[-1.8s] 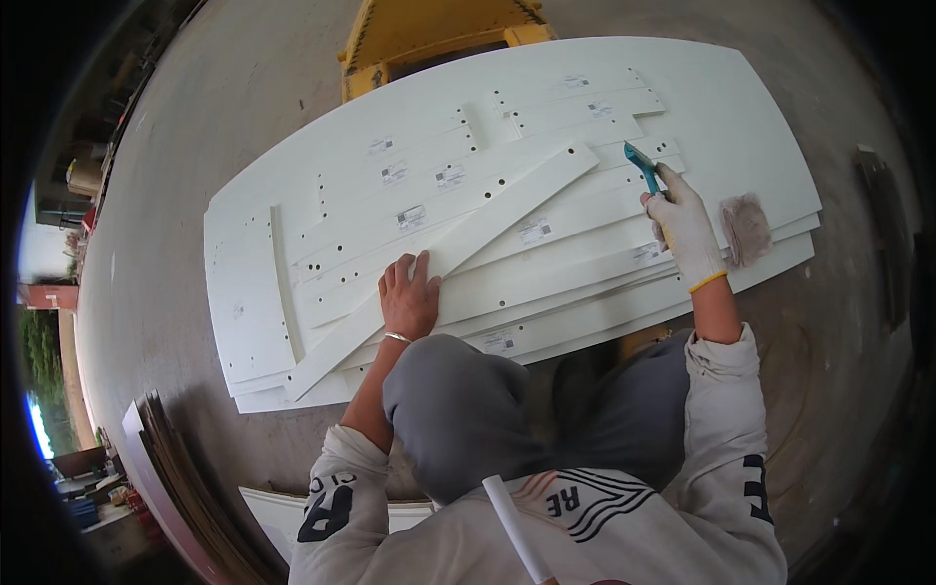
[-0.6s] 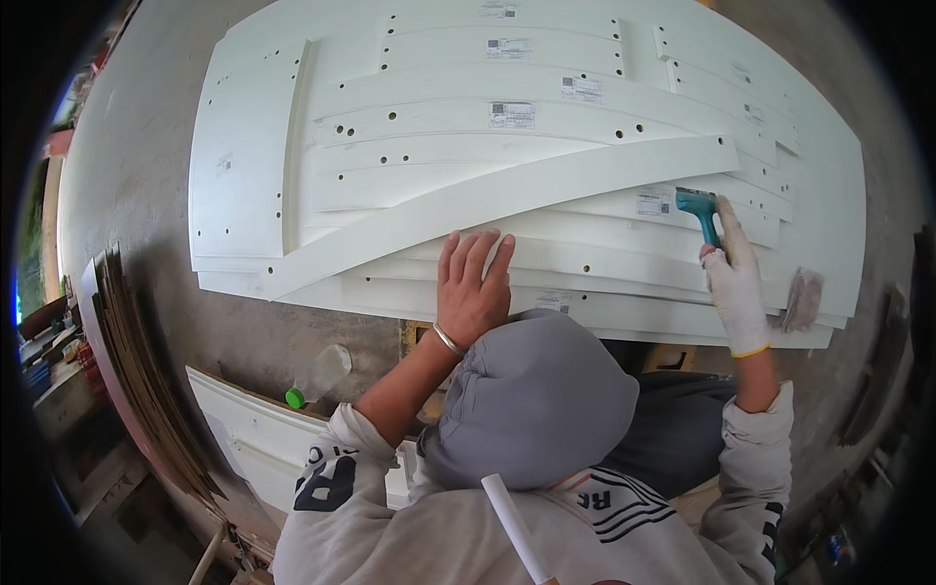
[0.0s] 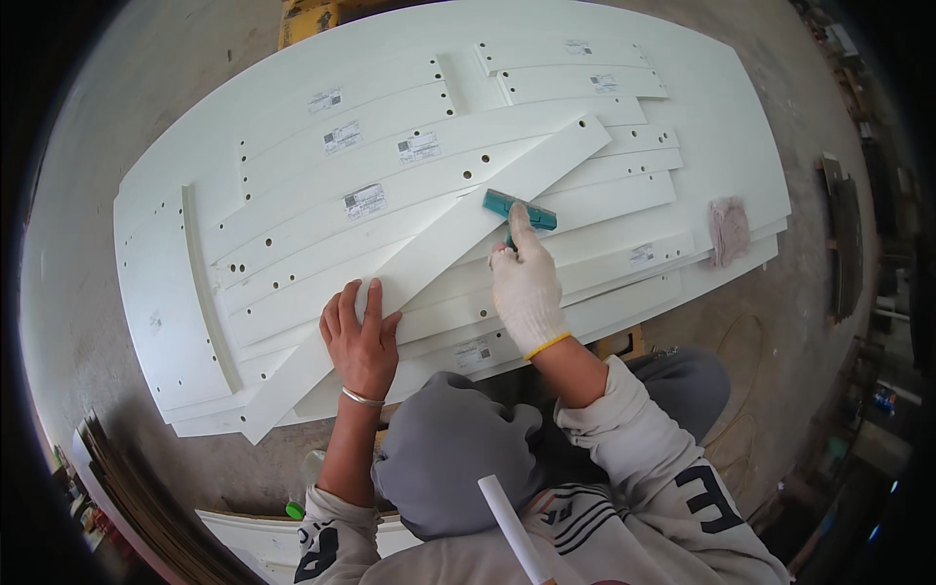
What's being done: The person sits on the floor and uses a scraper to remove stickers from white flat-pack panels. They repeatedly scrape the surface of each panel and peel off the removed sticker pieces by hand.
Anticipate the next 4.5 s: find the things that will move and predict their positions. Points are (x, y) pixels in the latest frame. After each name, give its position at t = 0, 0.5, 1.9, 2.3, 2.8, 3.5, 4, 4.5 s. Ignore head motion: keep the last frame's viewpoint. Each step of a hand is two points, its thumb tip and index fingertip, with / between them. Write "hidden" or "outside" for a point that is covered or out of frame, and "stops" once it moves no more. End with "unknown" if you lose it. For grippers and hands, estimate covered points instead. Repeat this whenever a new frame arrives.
teal scraper: (518, 214) (599, 134) (451, 229) (386, 282) (418, 258) (307, 314) (333, 310) (265, 358)
long white panel strip with end holes: (424, 259) (434, 252) (417, 262) (395, 280) (415, 262) (374, 280) (431, 263) (429, 253)
left hand: (388, 317)/(375, 283) (390, 318)/(376, 286) (575, 254)/(574, 229) (572, 239)/(559, 200) (580, 232)/(574, 195) (479, 229)/(463, 195) (542, 204)/(535, 181) (534, 203)/(525, 188)
right hand: (499, 253)/(513, 210) (602, 151)/(609, 131) (504, 220)/(456, 218) (432, 273)/(393, 269) (458, 259)/(415, 250) (340, 308)/(313, 298) (361, 308)/(335, 296) (286, 355)/(272, 347)

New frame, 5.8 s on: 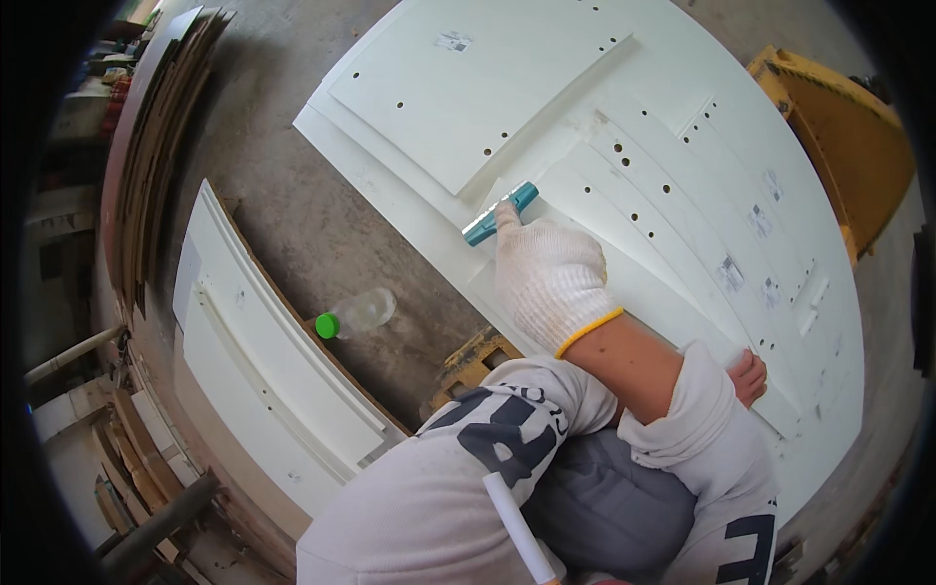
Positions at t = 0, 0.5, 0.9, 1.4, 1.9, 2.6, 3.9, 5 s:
teal scraper: (500, 214) (844, 346) (765, 545) (722, 515) (718, 505) (723, 503) (733, 436) (820, 377)
long white panel strip with end holes: (643, 297) (679, 323) (724, 354) (696, 401) (688, 405) stops
long white panel strip with sticker: (662, 283) (662, 283) (662, 283) (662, 283) (662, 283) (668, 276) (670, 245) (681, 276)
left hand: (749, 390)/(762, 373) (719, 379)/(747, 356) (688, 333)/(706, 319) (682, 362)/(691, 354) (642, 377)/(695, 367) (664, 330)/(701, 305) (664, 308)/(701, 286) (704, 360)/(746, 332)
right hand: (519, 233)/(532, 208) (828, 378)/(842, 351) (750, 542)/(762, 531) (706, 507)/(715, 499) (706, 496)/(714, 485) (708, 497)/(717, 485) (726, 447)/(729, 440) (802, 404)/(823, 376)

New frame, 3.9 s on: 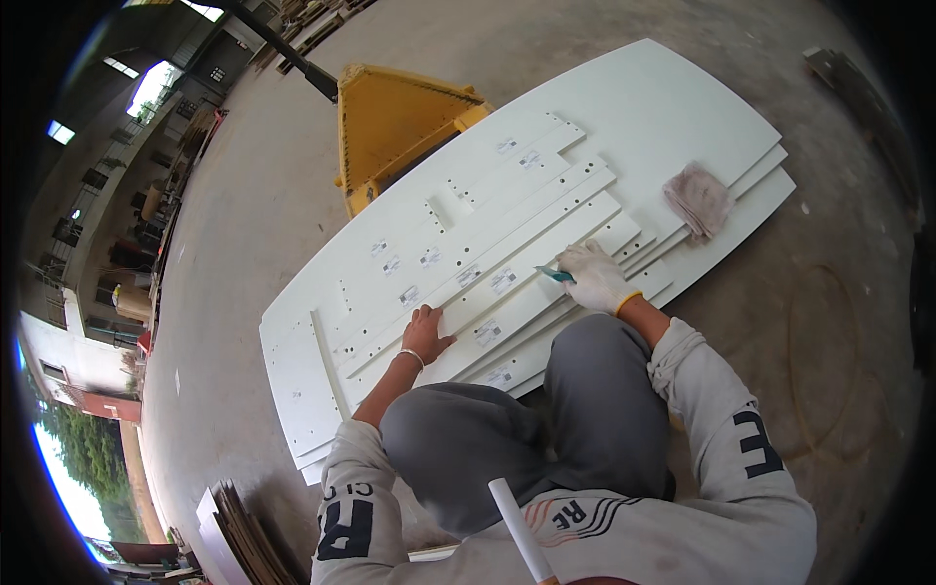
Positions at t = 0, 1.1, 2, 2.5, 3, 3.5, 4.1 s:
teal scraper: (556, 273) (478, 204) (440, 278) (386, 315) (339, 351) (349, 338) (348, 351)
long white panel strip with sticker: (468, 303) (486, 299) (477, 288) (475, 275) (455, 285) (457, 276) (452, 282)
left hand: (451, 340)/(441, 310) (476, 316)/(458, 281) (523, 270)/(511, 258) (522, 266)/(508, 249) (517, 255)/(504, 231) (464, 255)/(443, 235) (448, 262)/(431, 240)
right hand: (566, 280)/(565, 274) (499, 217)/(475, 201) (460, 266)/(443, 270) (401, 301)/(393, 304) (349, 340)/(344, 345) (355, 319)/(348, 333) (350, 327)/(346, 344)

